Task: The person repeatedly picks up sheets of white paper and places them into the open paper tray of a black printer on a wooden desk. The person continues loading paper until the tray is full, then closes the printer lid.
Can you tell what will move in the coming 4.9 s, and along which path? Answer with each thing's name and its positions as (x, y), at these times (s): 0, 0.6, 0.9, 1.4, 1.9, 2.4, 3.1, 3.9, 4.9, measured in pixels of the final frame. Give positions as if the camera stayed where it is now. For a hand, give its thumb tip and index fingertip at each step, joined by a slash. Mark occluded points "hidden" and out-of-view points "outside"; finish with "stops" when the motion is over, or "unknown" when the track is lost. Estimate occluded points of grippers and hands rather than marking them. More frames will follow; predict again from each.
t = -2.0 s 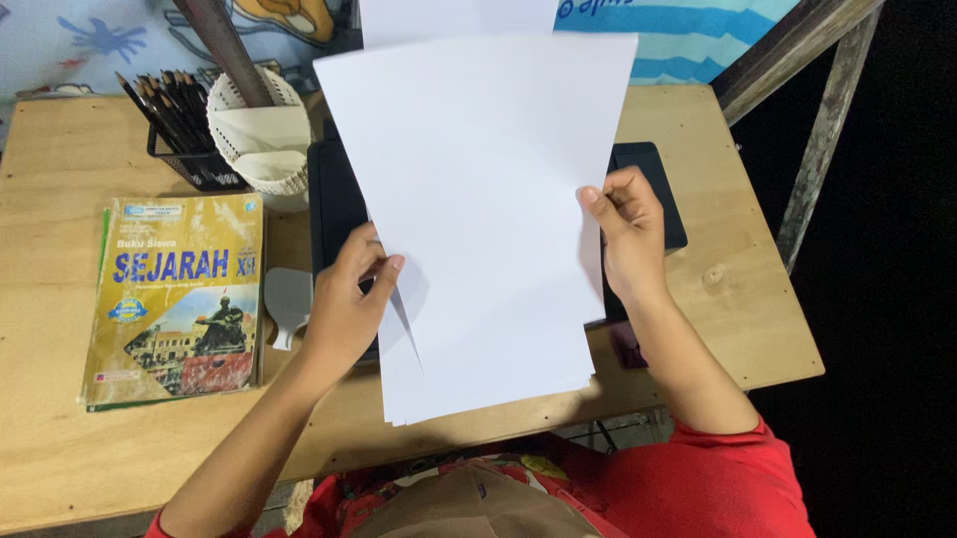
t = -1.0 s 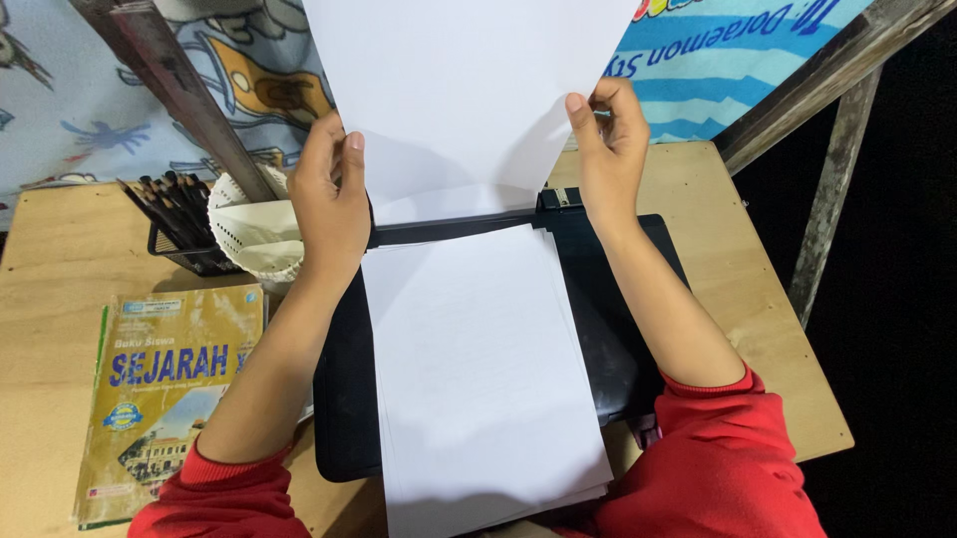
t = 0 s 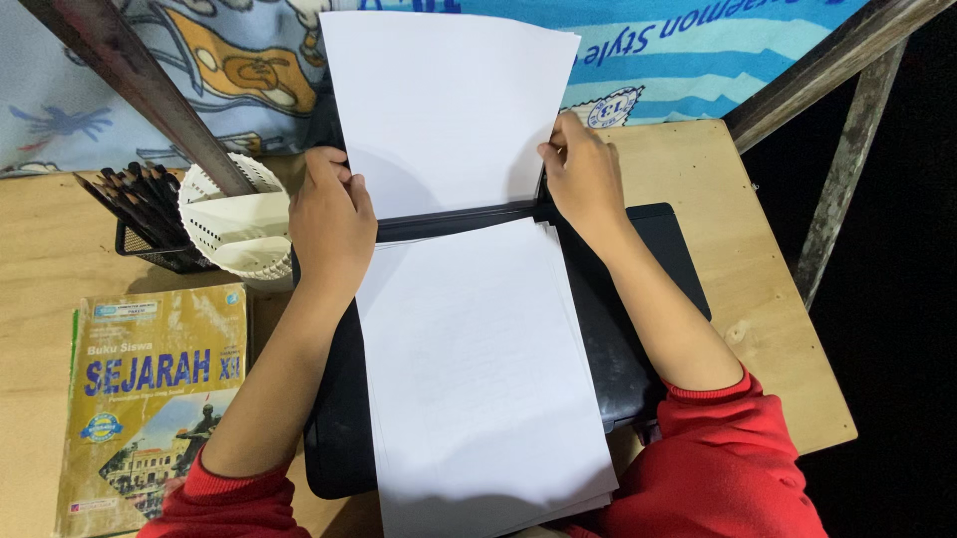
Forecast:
white paper sheet: (446, 120) (450, 117) (445, 120) (447, 116) (427, 134) (427, 134) (427, 134) hidden hidden
white paper sheet: (481, 371) (481, 371) (481, 371) (481, 371) (481, 371) (481, 371) (458, 346) (423, 296) (355, 41)
left hand: (358, 177)/(339, 159) (361, 182)/(344, 156) (359, 176)/(316, 116) (357, 170)/(324, 102) (330, 188)/(303, 110) (372, 360)/(325, 301) (398, 381)/(333, 322) (321, 353)/(298, 312) (267, 142)/(254, 111)
right hand: (542, 146)/(549, 139) (550, 139)/(564, 113) (549, 138)/(591, 75) (524, 153)/(555, 84) (569, 147)/(591, 77) (528, 318)/(537, 253) (533, 310)/(545, 279) (536, 273)/(540, 263) (501, 66)/(508, 65)

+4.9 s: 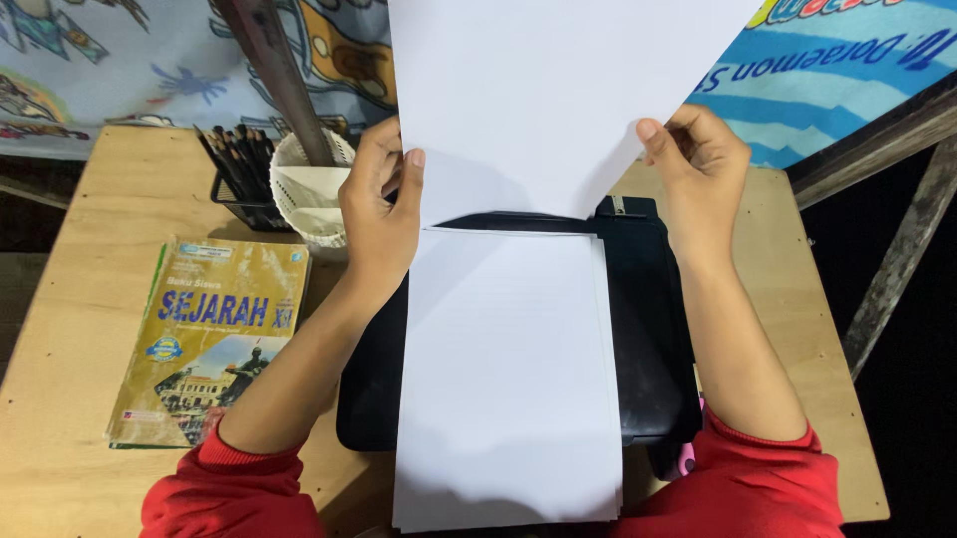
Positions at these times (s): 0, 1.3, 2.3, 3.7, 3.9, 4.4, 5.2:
white paper sheet: (531, 82) (525, 122) (525, 127) (517, 156) stops
white paper sheet: (508, 371) (508, 371) (508, 371) (513, 309) (510, 305) (513, 280) (514, 183)
left hand: (420, 151)/(417, 124) (432, 167)/(423, 137) (437, 184)/(409, 121) (437, 315)/(426, 268) (435, 295)/(417, 274) (424, 284)/(413, 280) (404, 227)/(399, 208)
right hand: (639, 122)/(644, 121) (589, 186)/(595, 183) (597, 179)/(622, 131) (567, 318)/(592, 270) (573, 311)/(591, 274) (586, 292)/(603, 294) (621, 233)/(639, 241)

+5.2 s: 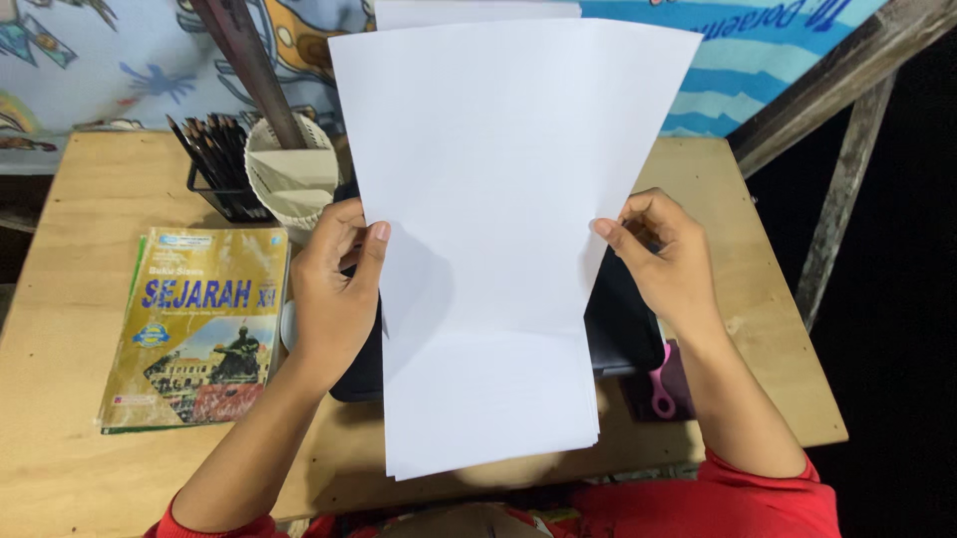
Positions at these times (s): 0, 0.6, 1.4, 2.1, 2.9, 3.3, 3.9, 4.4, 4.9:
white paper sheet: (493, 179) (494, 61) (480, 88) (491, 105) (489, 104) (488, 101) (494, 99) (489, 111) (489, 111)
left hand: (386, 228)/(380, 210) (377, 140)/(372, 132) (402, 146)/(397, 137) (406, 165)/(392, 144) (403, 160)/(386, 136) (419, 172)/(381, 110) (411, 166)/(385, 97) (370, 181)/(354, 118) (427, 295)/(373, 245)
right hand: (600, 223)/(617, 229) (601, 124)/(624, 133) (559, 157)/(574, 158) (568, 165)/(575, 164) (574, 151)/(589, 139) (575, 149)/(600, 103) (567, 160)/(596, 105) (579, 190)/(572, 159) (535, 294)/(573, 241)

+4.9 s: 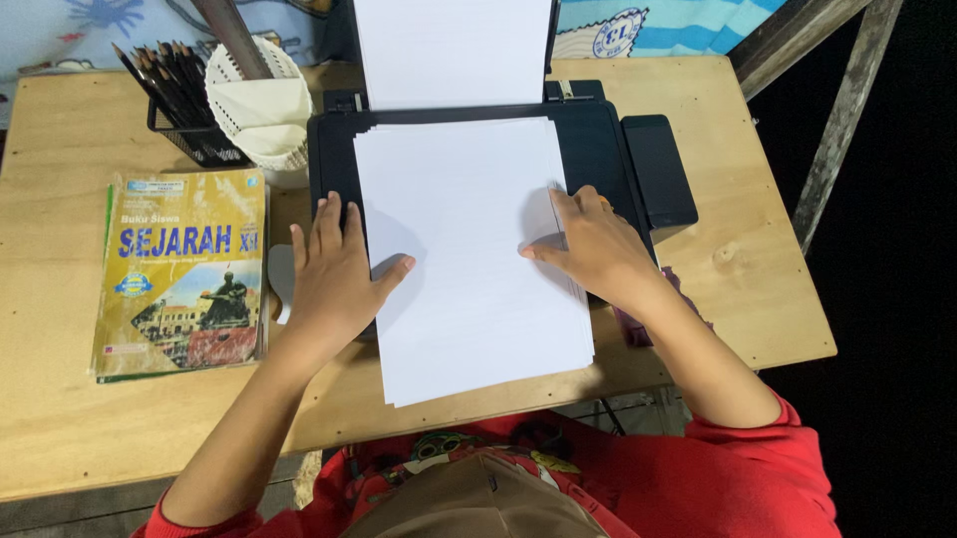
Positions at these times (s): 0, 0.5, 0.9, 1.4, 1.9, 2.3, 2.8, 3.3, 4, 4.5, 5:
white paper sheet: (473, 257) (473, 248) (460, 230) (454, 215) (438, 142) outside outside outside (446, 5) outside (450, 8)
left hand: (408, 262)/(347, 210) (377, 213)/(360, 193) (358, 194)/(347, 192) (328, 186)/(318, 187) (330, 179)/(308, 146) (298, 101)/(291, 64) outside (342, 32)/(341, 8) (361, 81)/(343, 59) stops
right hand: (525, 255)/(565, 195) (518, 244)/(543, 189) (525, 228)/(545, 184) (530, 214)/(545, 172) (549, 160)/(553, 169) (569, 87)/(571, 90) outside (542, 26)/(545, 30) (544, 66)/(553, 62) (539, 81)/(551, 83) (536, 93)/(548, 104)

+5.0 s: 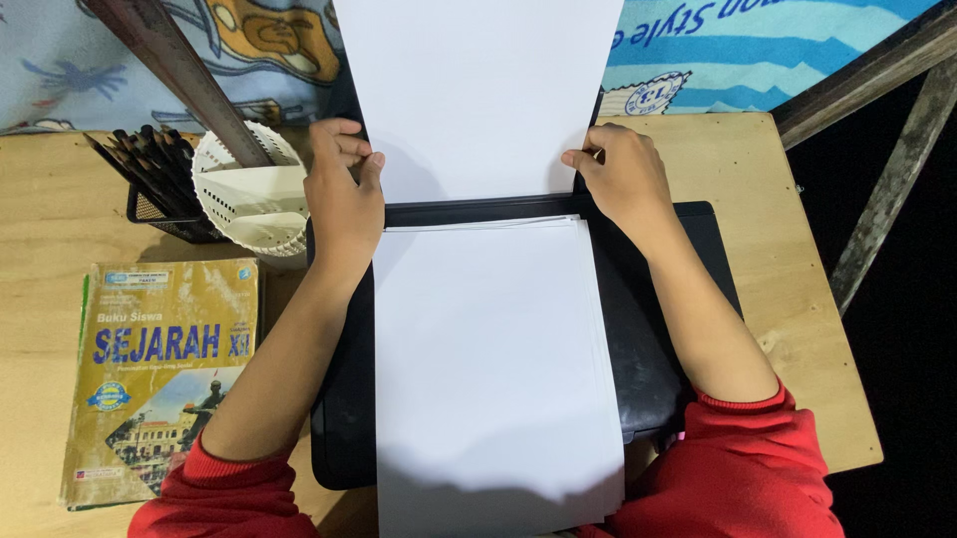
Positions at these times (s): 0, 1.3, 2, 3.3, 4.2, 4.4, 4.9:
white paper sheet: (476, 87) (476, 101) (460, 115) (460, 115) hidden hidden hidden
white paper sheet: (495, 368) (495, 368) (495, 368) (473, 305) (437, 251) (426, 205) (450, 46)
left hand: (379, 154)/(353, 128) (380, 171)/(348, 93) (359, 156)/(304, 81) (384, 338)/(369, 315) (311, 323)/(301, 308) (300, 305)/(296, 274) (289, 172)/(288, 141)
right hand: (566, 158)/(578, 168) (572, 159)/(570, 176) (573, 181)/(592, 160) (535, 337)/(577, 305) (554, 293)/(563, 294) (563, 258)/(581, 273) (613, 143)/(622, 151)

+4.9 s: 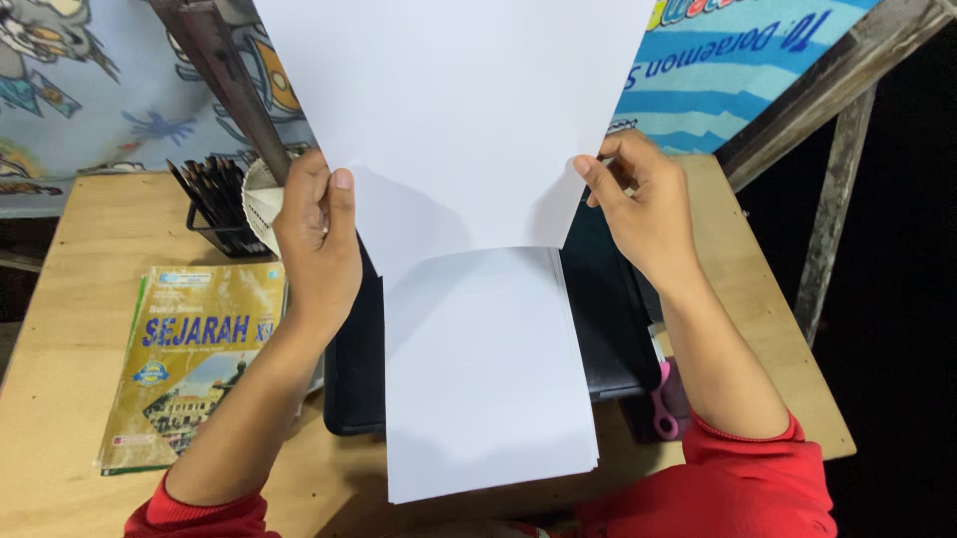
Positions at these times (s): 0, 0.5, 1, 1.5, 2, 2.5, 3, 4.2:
white paper sheet: (461, 97) (464, 84) (461, 112) (459, 121) (462, 127) (464, 130) (460, 140) (460, 140)
white paper sheet: (487, 371) (487, 371) (487, 371) (487, 371) (487, 371) (487, 371) (487, 371) (475, 304)
left hand: (345, 175)/(345, 155) (362, 151)/(368, 136) (381, 172)/(384, 160) (381, 188)/(368, 173) (387, 193)/(366, 138) (388, 199)/(370, 134) (377, 188)/(345, 127) (404, 306)/(388, 279)
right hand: (577, 162)/(585, 169) (556, 134)/(561, 141) (536, 161)/(538, 162) (535, 185)/(549, 195) (536, 175)/(548, 181) (540, 182)/(562, 164) (542, 181)/(552, 172) (518, 305)/(554, 283)

